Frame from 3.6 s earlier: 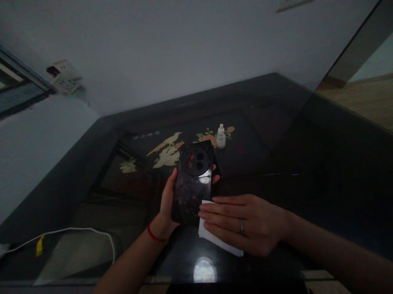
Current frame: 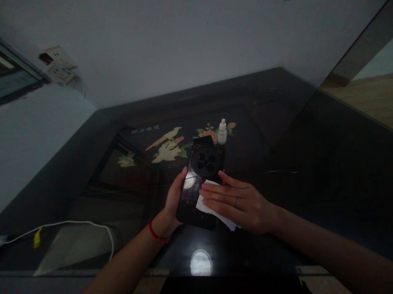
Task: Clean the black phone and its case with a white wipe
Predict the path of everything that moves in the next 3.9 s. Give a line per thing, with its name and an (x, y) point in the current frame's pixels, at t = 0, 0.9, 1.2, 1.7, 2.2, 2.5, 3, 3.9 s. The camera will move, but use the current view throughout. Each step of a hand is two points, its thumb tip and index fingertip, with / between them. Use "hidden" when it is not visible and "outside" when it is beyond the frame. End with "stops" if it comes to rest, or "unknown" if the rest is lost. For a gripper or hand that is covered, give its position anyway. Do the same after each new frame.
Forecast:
black phone case: (199, 187) (202, 186) (204, 186) (206, 183) (201, 180) (203, 182) (201, 180) (197, 176)
white wipe: (215, 205) (223, 196) (219, 202) (209, 206) (220, 216) (214, 198) (200, 200) (209, 239)
right hand: (219, 210)/(205, 204) (226, 198)/(214, 194) (223, 204)/(209, 200) (216, 211)/(197, 204) (226, 219)/(206, 212) (222, 201)/(206, 193) (211, 205)/(191, 189) (222, 250)/(195, 236)

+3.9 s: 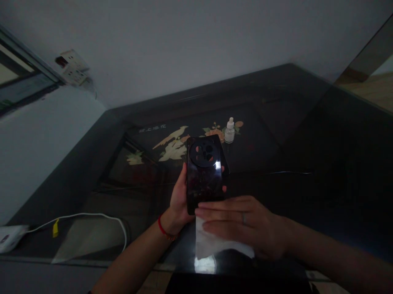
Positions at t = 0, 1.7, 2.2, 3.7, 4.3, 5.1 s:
black phone case: (204, 175) hidden (217, 184) (185, 166) (184, 159) (180, 158)
white wipe: (219, 237) (222, 208) (217, 206) (251, 154) (250, 153) (235, 162)
right hand: (233, 248)/(205, 233) (228, 214)/(209, 206) (227, 213)/(206, 199) (251, 150)/(241, 148) (245, 152)/(242, 149) (232, 159)/(226, 154)

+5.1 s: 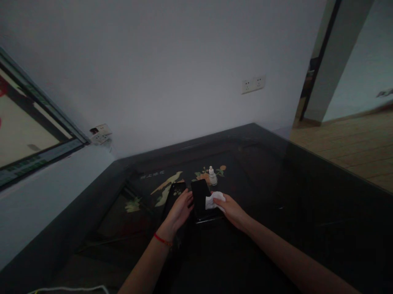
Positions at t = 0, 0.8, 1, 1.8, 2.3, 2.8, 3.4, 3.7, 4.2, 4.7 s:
smartphone with dark blue back: (203, 201) (205, 221) (209, 227) (215, 233) (213, 232) (212, 230) (210, 226) (208, 224) (204, 220) (199, 214)
white wipe: (215, 201) (229, 184) (225, 192) (210, 215) (212, 208) (213, 206) (208, 227) (213, 205) (210, 216) (206, 246)
left hand: (193, 193)/(193, 188) (189, 206)/(195, 198) (195, 210)/(202, 202) (192, 210)/(209, 210) (189, 209)/(208, 209) (189, 207)/(207, 206) (189, 207)/(205, 203) (188, 206)/(202, 200) (186, 205)/(198, 198) (183, 202)/(195, 195)
right hand: (211, 199)/(209, 195) (224, 185)/(220, 181) (226, 195)/(217, 188) (213, 222)/(203, 214) (215, 219)/(205, 210) (216, 218)/(206, 210) (210, 234)/(202, 227) (215, 219)/(207, 211) (213, 226)/(204, 219) (208, 251)/(199, 248)

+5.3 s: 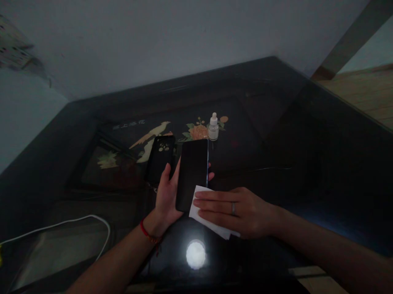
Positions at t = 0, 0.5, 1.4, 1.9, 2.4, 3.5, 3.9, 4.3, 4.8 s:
smartphone with dark blue back: (193, 176) (189, 174) (192, 175) (193, 178) (196, 179) (194, 178) (190, 175) (189, 174) (211, 192)
white wipe: (211, 213) (208, 196) (213, 191) (209, 195) (216, 189) (211, 218) (209, 211) (205, 217) (218, 167)
left hand: (171, 163)/(187, 154) (172, 163)/(187, 153) (174, 164)/(187, 154) (177, 164)/(190, 154) (178, 165)/(189, 154) (177, 164)/(189, 153) (171, 163)/(183, 152) (171, 163)/(183, 151) (188, 175)/(205, 165)
right hand: (218, 220)/(201, 215) (220, 206)/(205, 202) (223, 194)/(211, 198) (219, 203)/(211, 201) (225, 191)/(209, 185) (218, 221)/(206, 214) (217, 218)/(205, 213) (215, 222)/(203, 216) (231, 175)/(215, 166)

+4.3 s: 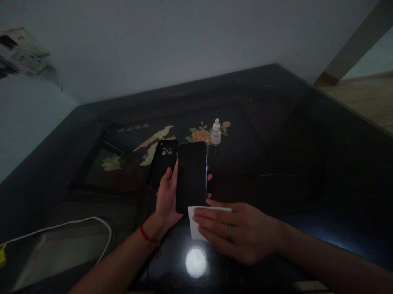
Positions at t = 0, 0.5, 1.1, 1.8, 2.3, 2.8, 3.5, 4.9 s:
smartphone with dark blue back: (192, 179) (213, 198) (211, 192) (210, 191) (205, 187) (203, 184) (201, 185) (214, 195)
white wipe: (207, 224) (221, 173) (224, 166) (196, 232) (204, 220) (209, 208) (211, 212) (204, 196)
left hand: (174, 168)/(185, 156) (190, 180)/(207, 170) (187, 173)/(205, 163) (181, 171)/(203, 164) (178, 169)/(198, 160) (179, 169)/(197, 160) (180, 171)/(194, 160) (190, 180)/(207, 169)
right hand: (217, 229)/(205, 222) (233, 181)/(217, 171) (237, 176)/(221, 165) (203, 237)/(192, 226) (211, 229)/(199, 220) (216, 221)/(203, 214) (218, 220)/(206, 215) (214, 199)/(200, 190)

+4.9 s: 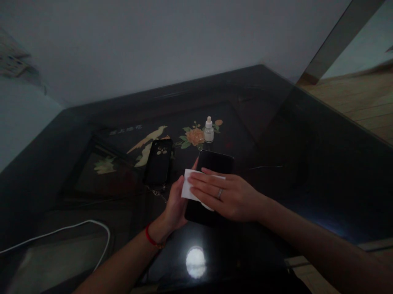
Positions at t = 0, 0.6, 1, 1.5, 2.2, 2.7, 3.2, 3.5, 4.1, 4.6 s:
smartphone with dark blue back: (209, 188) (207, 184) (203, 184) (202, 184) (197, 187) (193, 184) (198, 188) (201, 190) (205, 194) (203, 191)
white wipe: (200, 187) (215, 158) (219, 159) (219, 158) (217, 169) (214, 190) (209, 188) (232, 147) (201, 181) (199, 189)
left hand: (186, 175)/(201, 164) (182, 172)/(196, 160) (182, 171)/(194, 158) (182, 171)/(192, 157) (182, 171)/(195, 160) (179, 169)/(192, 159) unknown
right hand: (208, 188)/(195, 182) (220, 174)/(206, 166) (222, 176)/(208, 171) (224, 172)/(210, 167) (228, 177)/(212, 170) (226, 205)/(206, 192) (222, 198)/(202, 189) (242, 156)/(225, 145) (207, 188)/(194, 179) (203, 202)/(193, 194)

